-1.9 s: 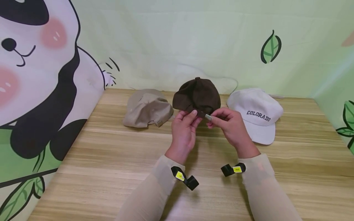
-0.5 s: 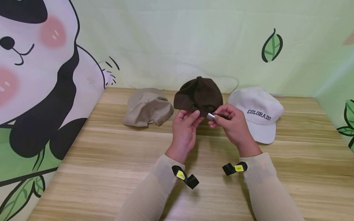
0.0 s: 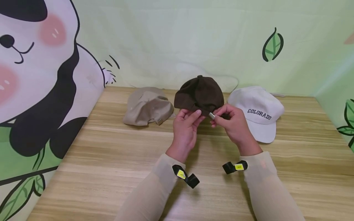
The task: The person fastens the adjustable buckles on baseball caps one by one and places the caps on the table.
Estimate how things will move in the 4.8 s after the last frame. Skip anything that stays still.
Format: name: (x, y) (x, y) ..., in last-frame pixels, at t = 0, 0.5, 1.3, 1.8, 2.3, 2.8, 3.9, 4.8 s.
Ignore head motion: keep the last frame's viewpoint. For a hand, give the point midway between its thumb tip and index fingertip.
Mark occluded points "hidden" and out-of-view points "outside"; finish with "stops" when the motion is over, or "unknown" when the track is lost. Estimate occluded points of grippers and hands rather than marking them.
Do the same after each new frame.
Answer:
dark brown baseball cap: (199, 95) (199, 94) (200, 95) (199, 94) (199, 94) (198, 94) (200, 98) (203, 102)
left hand: (194, 110) (194, 110) (194, 110) (193, 110) (192, 109) (192, 109) (180, 104) (182, 105)
right hand: (210, 117) (210, 118) (210, 119) (208, 118) (206, 117) (205, 117) (210, 120) (220, 108)

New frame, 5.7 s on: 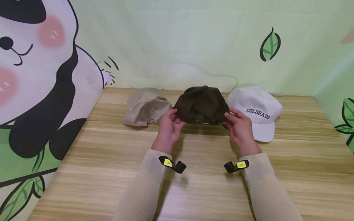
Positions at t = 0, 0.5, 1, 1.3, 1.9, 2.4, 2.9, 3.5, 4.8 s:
left hand: (177, 109) (176, 110) (179, 111) (178, 111) (178, 118) (178, 118) (177, 118) (176, 117) (159, 106)
right hand: (220, 111) (218, 113) (218, 111) (216, 111) (216, 117) (215, 119) (215, 118) (219, 116) (195, 104)

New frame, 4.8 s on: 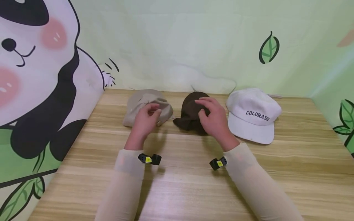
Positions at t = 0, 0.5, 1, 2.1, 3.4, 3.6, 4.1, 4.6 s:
left hand: (160, 108) (147, 104) (139, 104) (130, 112) (126, 113) (124, 109) (123, 106) (128, 108)
right hand: (196, 106) (182, 108) (173, 109) (163, 110) (160, 114) (160, 111) (162, 106) (161, 104)

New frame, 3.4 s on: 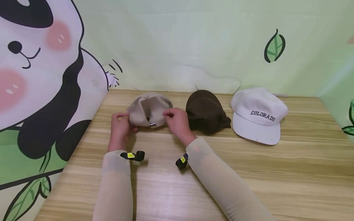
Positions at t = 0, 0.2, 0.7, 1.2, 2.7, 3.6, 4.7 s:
beige baseball cap: (149, 110) (149, 107) (148, 103) (148, 100) (151, 92) (154, 89) (155, 91)
left hand: (129, 113) (128, 109) (127, 107) (132, 108) (133, 101) (136, 99) (140, 97)
right hand: (163, 114) (164, 111) (165, 106) (165, 105) (171, 102) (167, 103) (164, 107)

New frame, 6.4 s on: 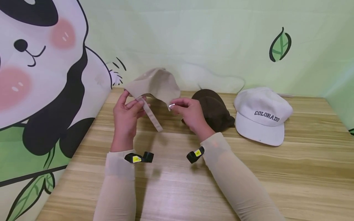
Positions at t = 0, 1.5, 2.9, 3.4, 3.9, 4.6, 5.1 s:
left hand: (140, 95) (142, 94) (148, 95) (148, 99) (142, 96) (144, 95) (141, 93)

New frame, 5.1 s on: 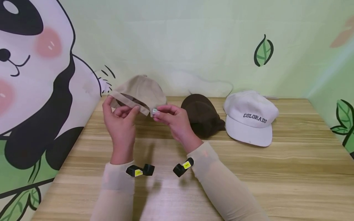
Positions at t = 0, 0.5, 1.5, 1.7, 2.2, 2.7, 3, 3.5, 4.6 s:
left hand: (130, 100) (131, 100) (135, 100) (135, 100) (138, 101) (139, 103) (139, 103) (139, 103) (136, 101)

